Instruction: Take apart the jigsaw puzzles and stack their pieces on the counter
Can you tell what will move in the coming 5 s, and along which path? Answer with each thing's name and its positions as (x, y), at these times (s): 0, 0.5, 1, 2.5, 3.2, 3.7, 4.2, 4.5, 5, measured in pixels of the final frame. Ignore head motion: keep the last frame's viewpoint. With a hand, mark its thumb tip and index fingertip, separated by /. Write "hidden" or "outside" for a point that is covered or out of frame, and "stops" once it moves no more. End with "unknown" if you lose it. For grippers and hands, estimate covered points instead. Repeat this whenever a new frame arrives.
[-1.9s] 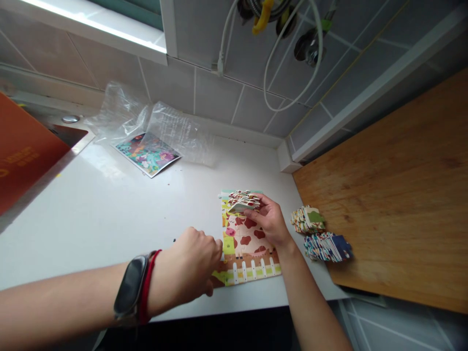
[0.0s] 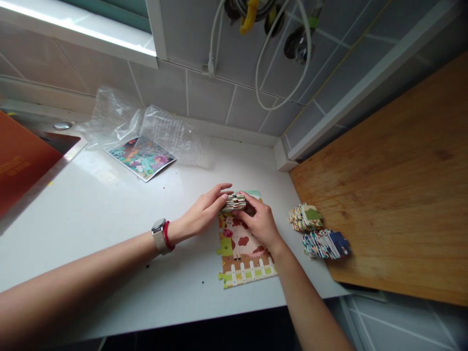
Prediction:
stack of farm puzzle pieces: (235, 202) (251, 189) (249, 191) (238, 203) (246, 198) (248, 197) (235, 247) (239, 211) (241, 204)
yellow-green field puzzle piece: (226, 209) (226, 209) (226, 209) hidden (225, 211) (227, 210) (229, 211) (230, 194) hidden
left hand: (226, 194)/(233, 185) (223, 204)/(222, 191) (223, 199)/(223, 192) (225, 186)/(229, 185) (226, 217)/(222, 203) (229, 212)/(223, 208) (234, 212)/(220, 218) (233, 196)/(229, 201) (232, 198)/(238, 194)
right hand: (233, 210)/(236, 192) (250, 195)/(254, 190) (245, 197)/(251, 191) (235, 212)/(239, 195) (250, 203)/(245, 194) (254, 202)/(247, 193) (253, 263)/(235, 238) (247, 225)/(239, 205) (241, 214)/(239, 193)

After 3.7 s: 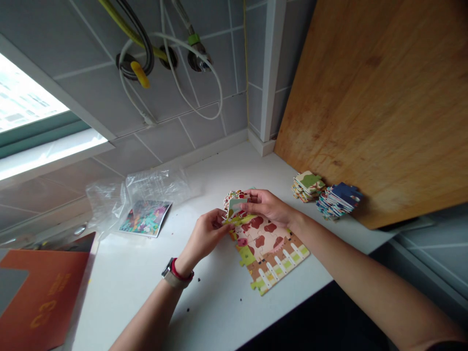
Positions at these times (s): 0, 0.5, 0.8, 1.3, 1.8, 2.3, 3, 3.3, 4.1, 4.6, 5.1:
stack of farm puzzle pieces: (236, 204) (242, 257) (233, 221) (235, 212) (239, 222) (250, 242) (264, 282) (232, 214) (236, 205) (251, 228) (266, 263)
yellow-green field puzzle piece: (232, 222) (233, 223) (224, 209) hidden hidden hidden hidden hidden hidden hidden hidden
pink cow face puzzle piece: (241, 239) (241, 239) (241, 239) (241, 239) (238, 236) (235, 232) (234, 223) hidden hidden hidden hidden
left hand: (232, 224)/(227, 223) (234, 223)/(227, 234) (223, 211)/(226, 215) (223, 213)/(230, 204) (243, 245)/(238, 227) (239, 241)/(238, 229) (237, 224)/(235, 228) (220, 207)/(230, 211) (245, 259)/(232, 251) (245, 261)/(238, 245) (242, 261)/(242, 254)
right hand: (240, 207)/(236, 199) (261, 264)/(241, 247) (244, 231)/(233, 214) (237, 223)/(229, 203) (250, 223)/(237, 212) (268, 248)/(243, 231) (286, 282)/(248, 272) (238, 225)/(231, 205) (239, 212)/(238, 195) (261, 233)/(247, 216) (277, 275)/(263, 239)

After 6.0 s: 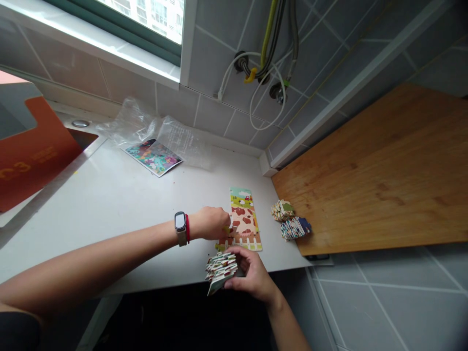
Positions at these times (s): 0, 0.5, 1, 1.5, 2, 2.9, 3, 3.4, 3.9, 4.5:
stack of farm puzzle pieces: (222, 270) (216, 272) (219, 264) (239, 233) (245, 238) (243, 246) (245, 239) (251, 219) (255, 183) (260, 188)
green and brown puzzle piece: (227, 230) (226, 226) (227, 208) (228, 221) hidden hidden hidden hidden hidden hidden
white fence puzzle piece: (223, 245) (223, 245) (223, 245) (223, 245) (222, 247) (232, 234) (237, 225) hidden hidden hidden
left hand: (226, 232)/(222, 232) (224, 231)/(219, 232) (228, 213)/(221, 216) (220, 221)/(221, 233) (220, 240)/(229, 231) (231, 228)/(239, 232) (235, 221)/(243, 227) (235, 206)/(245, 201) (235, 197)/(233, 187) (239, 192)/(234, 186)
right hand: (224, 292)/(224, 256) (220, 296)/(218, 259) (222, 283)/(223, 250) (239, 245)/(244, 224) (247, 248)/(253, 228) (247, 255)/(248, 233) (248, 248)/(250, 227) (254, 226)/(256, 210) (262, 185)/(260, 185) (265, 190)/(261, 186)

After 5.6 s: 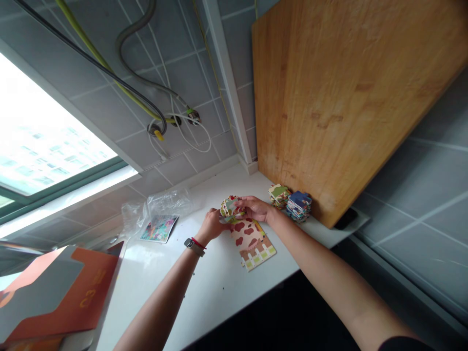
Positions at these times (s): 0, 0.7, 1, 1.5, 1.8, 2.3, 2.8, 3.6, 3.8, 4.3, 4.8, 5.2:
stack of farm puzzle pieces: (232, 208) (231, 208) (230, 204) (230, 204) (231, 203) (237, 208) (235, 204) (236, 239) (240, 226) (239, 227) (242, 221) (244, 221)
yellow-green field puzzle piece: (227, 221) (226, 218) (223, 209) hidden hidden hidden hidden hidden hidden hidden hidden hidden
pink cow-spotted puzzle piece: (238, 229) (238, 229) (238, 229) (238, 229) (237, 229) (236, 229) (233, 230) (226, 220) hidden hidden hidden hidden
left hand: (234, 226)/(226, 219) (228, 218)/(222, 215) (223, 211)/(222, 209) (223, 214)/(221, 208) (239, 241)/(231, 230) (237, 238)/(228, 230) (231, 232)/(229, 234) (226, 226)/(226, 228) (228, 227)/(229, 228) (227, 229)/(233, 219) (242, 249)/(236, 238) (241, 248)/(233, 236)
right hand: (234, 204)/(232, 203) (235, 205)/(233, 201) (234, 202)/(234, 199) (235, 202)/(233, 199) (235, 201)/(233, 198) (238, 206)/(237, 202) (243, 202)/(240, 199) (245, 246)/(231, 229) (245, 231)/(238, 214) (245, 231)/(239, 214) (246, 222)/(245, 207) (249, 219)/(247, 207)

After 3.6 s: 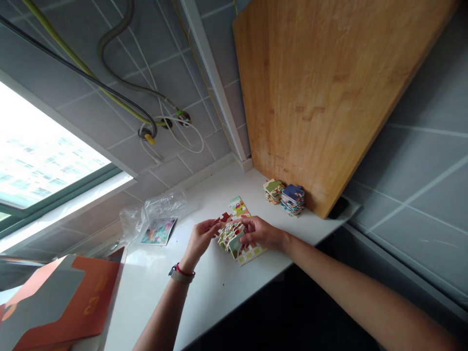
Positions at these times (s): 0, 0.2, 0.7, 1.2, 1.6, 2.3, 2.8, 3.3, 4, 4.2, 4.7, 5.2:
stack of farm puzzle pieces: (232, 236) (236, 223) (235, 224) (238, 218) (240, 217) (235, 220) (239, 216) (240, 227) (243, 228) stops
pink and brown puzzle piece: hidden hidden hidden (234, 238) (234, 237) (225, 229) hidden hidden hidden hidden hidden hidden
white fence puzzle piece: (244, 257) (244, 257) (244, 257) (244, 257) (244, 257) (244, 257) (244, 257) (241, 254) (241, 256) (240, 253) (229, 240) hidden
left hand: (223, 224)/(224, 226) (224, 225)/(227, 226) (224, 227)/(229, 216) (241, 245)/(234, 235) (239, 245)/(231, 233) (224, 223)/(222, 224) (228, 215)/(229, 208) (244, 265)/(237, 251) (241, 262)/(237, 253) (240, 262)/(237, 245) (229, 231)/(230, 231) (232, 228)/(236, 222)
right hand: (241, 242)/(228, 226) (240, 227)/(234, 211) (240, 227)/(235, 211) (242, 218)/(241, 204) (245, 215)/(243, 204) (245, 217)/(239, 205) (245, 216)/(240, 205) (248, 226)/(243, 220) (250, 228)/(248, 218) (251, 227)/(249, 217) (248, 233)/(247, 218) (249, 233)/(247, 217)

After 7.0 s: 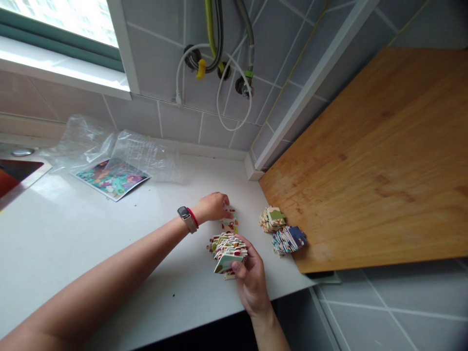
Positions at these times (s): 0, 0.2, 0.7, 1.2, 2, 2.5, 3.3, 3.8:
stack of farm puzzle pieces: (228, 253) (228, 252) (228, 253) (223, 263) (214, 273) (214, 272) (236, 255) (257, 262)
light blue corner puzzle piece: (230, 209) (230, 211) (234, 211) (235, 222) (235, 225) (236, 227) (238, 227) (234, 234)
left hand: (232, 218)/(227, 207) (228, 223)/(226, 209) (230, 217)/(231, 210) (232, 228)/(231, 224) (235, 235)/(231, 224) (233, 237)/(234, 220) (235, 233)/(236, 228) (234, 247)/(230, 239)
right hand: (235, 263)/(237, 236) (235, 264)/(238, 236) (235, 264)/(237, 236) (229, 282)/(231, 244) (217, 297)/(220, 253) (216, 295)/(219, 252) (245, 268)/(243, 238) (270, 273)/(261, 243)

